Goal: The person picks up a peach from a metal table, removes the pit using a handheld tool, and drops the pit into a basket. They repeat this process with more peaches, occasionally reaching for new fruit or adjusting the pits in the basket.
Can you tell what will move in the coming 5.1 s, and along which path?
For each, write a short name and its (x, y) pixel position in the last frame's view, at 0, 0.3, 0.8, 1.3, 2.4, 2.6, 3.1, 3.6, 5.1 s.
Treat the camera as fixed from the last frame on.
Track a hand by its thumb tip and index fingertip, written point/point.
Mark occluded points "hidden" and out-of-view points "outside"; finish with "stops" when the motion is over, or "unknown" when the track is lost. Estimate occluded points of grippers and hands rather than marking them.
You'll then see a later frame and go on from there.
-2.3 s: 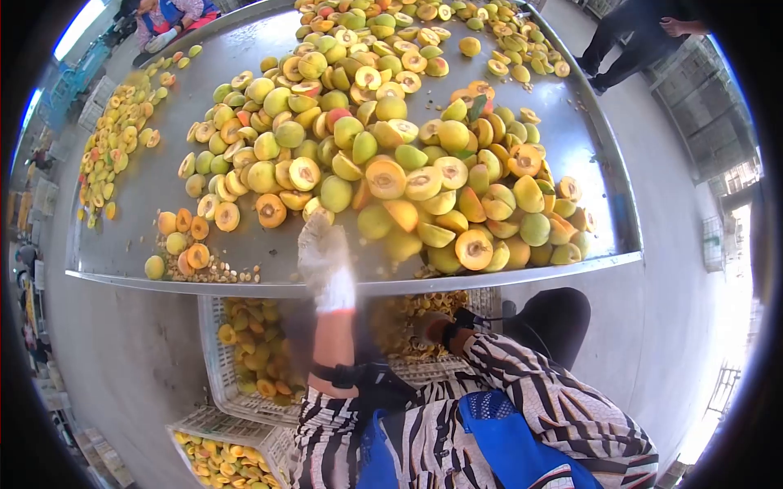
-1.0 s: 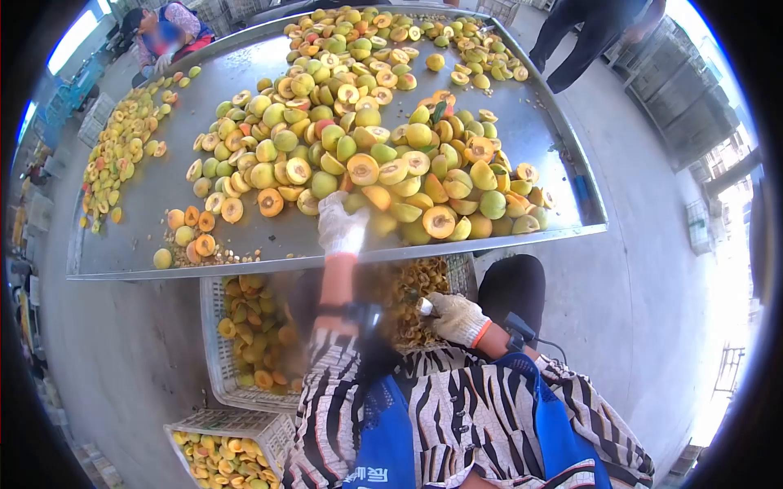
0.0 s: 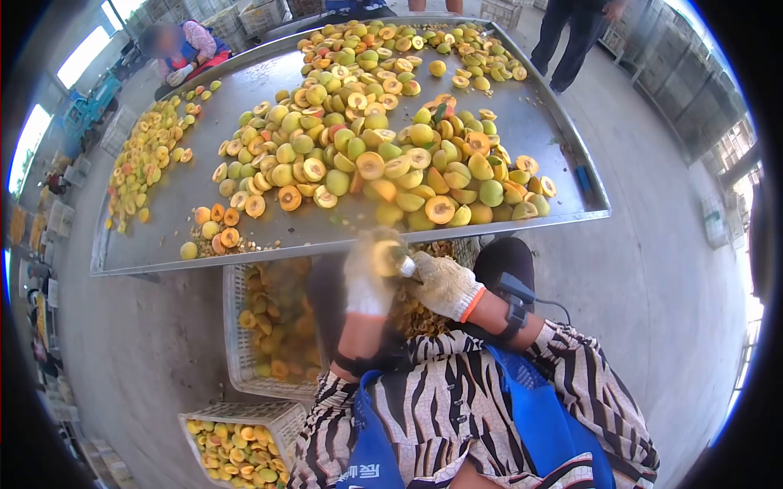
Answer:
metal pitting tool: (407, 267) (427, 267) (418, 273) (410, 278) (411, 277) (410, 282) (405, 289) (405, 288) (427, 274)
yellow peach half: (387, 257) (380, 258) (399, 262) (397, 261) (400, 259) (400, 260) (397, 269) (396, 267) hidden
left hand: (361, 234)/(385, 233) (352, 233)/(373, 230) (401, 246)/(402, 240) (369, 235)/(393, 239) (383, 231)/(406, 242) (382, 232)/(402, 240) (370, 236)/(397, 255) (372, 237)/(396, 250) (325, 199)/(310, 194)
right hand: (403, 285)/(408, 265) (414, 283)/(422, 269) (410, 291)/(411, 261) (408, 297)/(406, 277) (409, 300)/(405, 292) (406, 298)/(401, 292) (402, 313)/(409, 323) (401, 304)/(400, 302) (421, 284)/(427, 278)

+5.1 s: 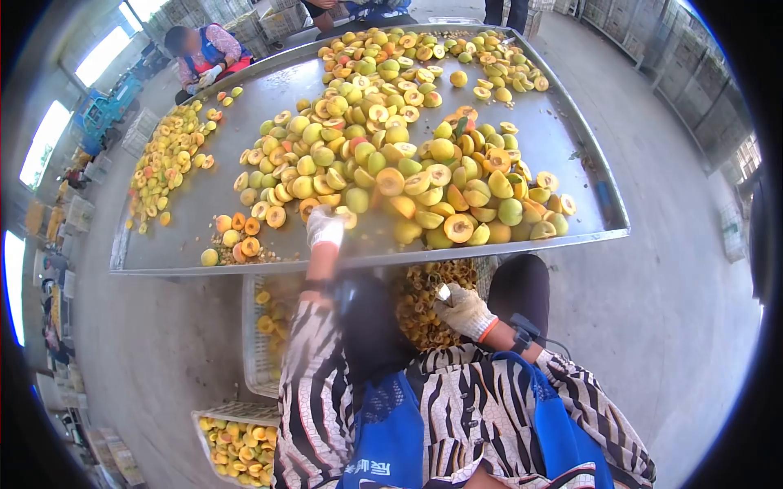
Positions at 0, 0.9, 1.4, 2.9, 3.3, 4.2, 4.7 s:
metal pitting tool: (443, 293) (458, 269) (444, 273) (433, 309) (434, 309) (434, 315) (436, 307)
yellow peach half: (345, 218) (402, 251) (394, 273) (426, 287) (421, 291) (427, 298) (341, 279)
left hand: (345, 214)/(330, 208) (403, 253)/(392, 230) (366, 252)/(390, 249) (408, 261)/(426, 273) (397, 260)/(425, 271) (414, 265)/(434, 276) (313, 260)/(335, 257)
right hand: (436, 303)/(443, 297) (439, 283)/(442, 277) (419, 285)/(425, 275) (430, 324)/(424, 316) (428, 325)/(425, 319) (429, 341)/(431, 342) (434, 317)/(431, 324)

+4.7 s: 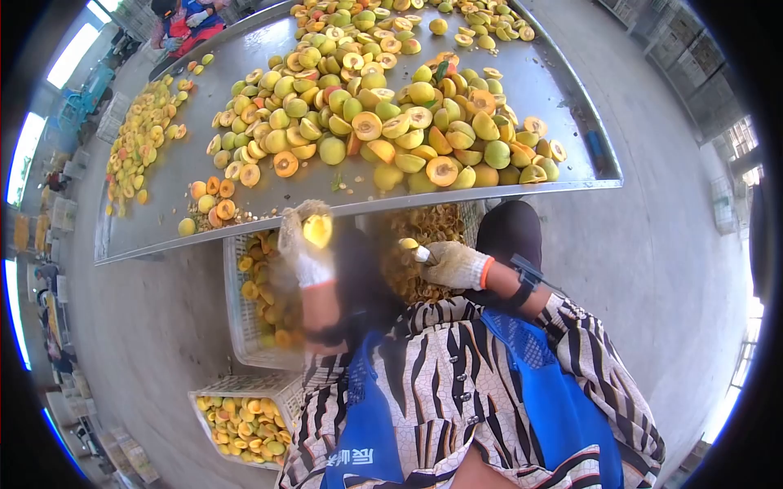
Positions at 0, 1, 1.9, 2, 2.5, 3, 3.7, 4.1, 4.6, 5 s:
metal pitting tool: (422, 254) (440, 224) (417, 237) (412, 239) (411, 242) (416, 244) (415, 252) (413, 256) (422, 266) (427, 259)
large yellow-orange peach half: (367, 126) (347, 150) (377, 218) (379, 220) (389, 227) (393, 227) (403, 231) (406, 233) (417, 247) (320, 233)
left hand: (286, 211)/(310, 206) (348, 141)/(341, 135) (346, 192)/(372, 187) (348, 195)/(372, 190) (357, 205)/(384, 201) (383, 204)/(394, 197) (388, 206)/(405, 209) (399, 215)/(407, 216) (415, 216)/(432, 227) (308, 207)/(313, 204)
right hand: (420, 266)/(418, 273) (430, 236)/(436, 230) (413, 247)/(412, 243) (409, 250)/(409, 248) (407, 256)/(404, 252) (412, 264)/(408, 238) (408, 273)/(406, 263) (400, 280)/(405, 276) (421, 288)/(424, 291) (424, 284)/(420, 275)

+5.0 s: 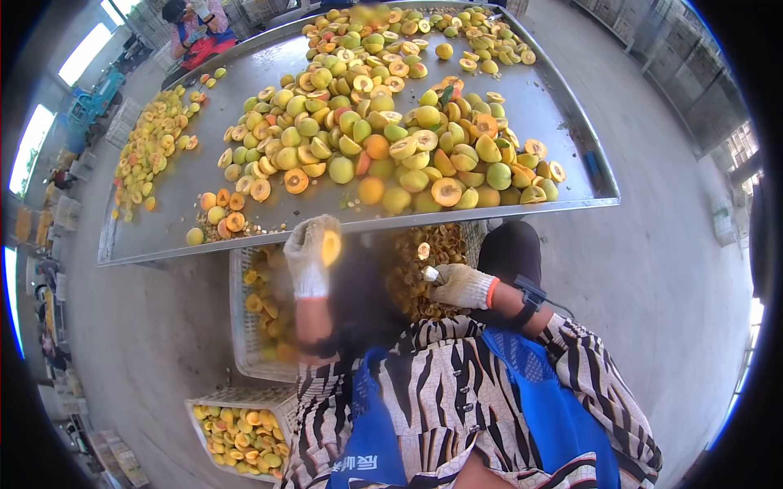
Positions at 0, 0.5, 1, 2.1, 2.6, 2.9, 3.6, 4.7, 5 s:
metal pitting tool: (432, 274) (436, 261) (451, 264) (401, 266) (421, 268) (421, 269) (418, 274) (429, 255) (445, 251)
orange peach half: (371, 189) (374, 182) (355, 185) (386, 246) (415, 243) (413, 245) (411, 252) hidden hidden
left hand: (320, 221)/(325, 219) (387, 194)/(380, 178) (360, 183)/(352, 170) (358, 228)/(374, 226) (398, 223)/(407, 226) (387, 219)/(409, 224) (405, 225)/(417, 233) (288, 189)/(268, 180) (303, 184)/(282, 170)
right hand: (428, 298)/(424, 290) (424, 278)/(428, 273) (439, 285)/(446, 282) (395, 287)/(398, 269) (413, 286)/(412, 282) (409, 288)/(407, 279) (414, 300)/(406, 294) (423, 275)/(421, 279) (444, 285)/(432, 274)

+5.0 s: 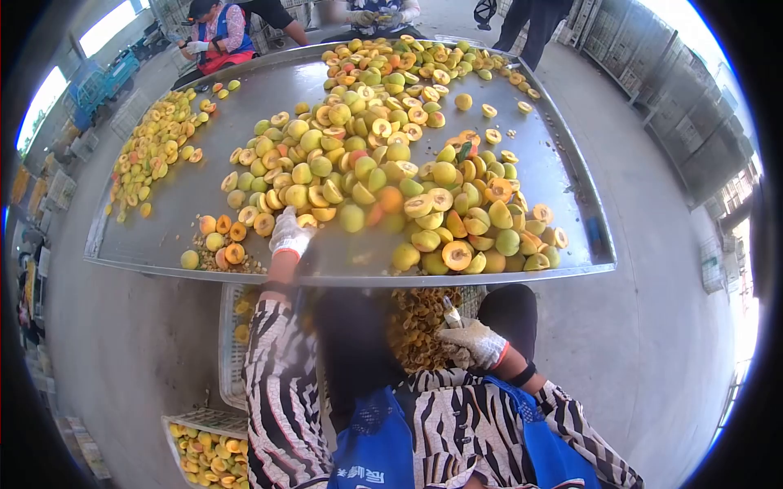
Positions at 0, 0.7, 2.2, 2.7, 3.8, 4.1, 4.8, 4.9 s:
metal pitting tool: (451, 315) (463, 328) (411, 337) (422, 339) (428, 360) (431, 355) (441, 314) (446, 314)
orange peach half: (306, 222) (377, 285) (398, 327) (417, 324) (426, 341) (417, 322) hidden hidden
left hand: (312, 228)/(291, 209) (354, 262)/(379, 264) (369, 303)/(395, 305) (401, 296)/(421, 306) (424, 321)/(436, 321) (412, 299)/(422, 299) (387, 271)/(374, 252) (414, 264)/(399, 244)
right hand: (447, 347)/(437, 336) (445, 346)/(446, 341) (413, 351)/(412, 341) (417, 357)/(412, 348) (425, 382)/(424, 379) (438, 361)/(431, 380) (432, 332)/(426, 336) (436, 331)/(432, 335)

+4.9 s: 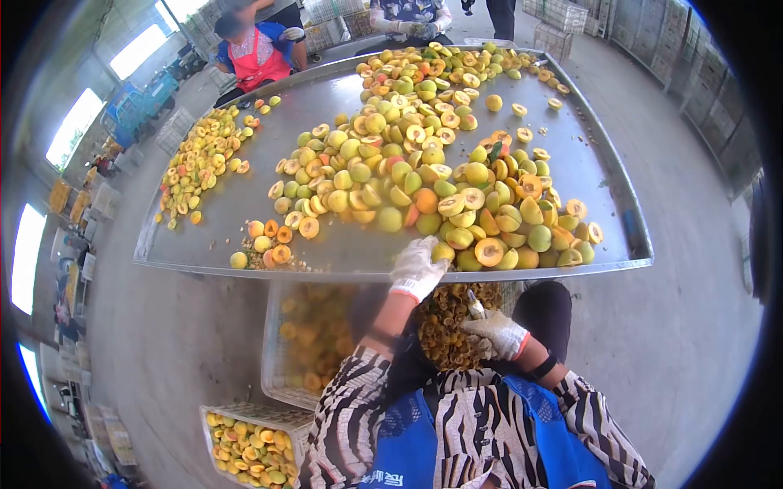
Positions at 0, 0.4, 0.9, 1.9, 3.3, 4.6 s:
metal pitting tool: (476, 308) (499, 284) (505, 244) (512, 253) stops
left hand: (446, 260)/(433, 241) (438, 250)/(425, 235) (433, 336)/(434, 326) (428, 421)/(432, 413) (436, 429)/(432, 420) (473, 434)/(469, 413)
right hand: (465, 324)/(463, 329) (484, 297)/(488, 290) (518, 257)/(519, 244) (520, 399)/(519, 393) (488, 430)/(483, 411) (494, 432)/(491, 408)

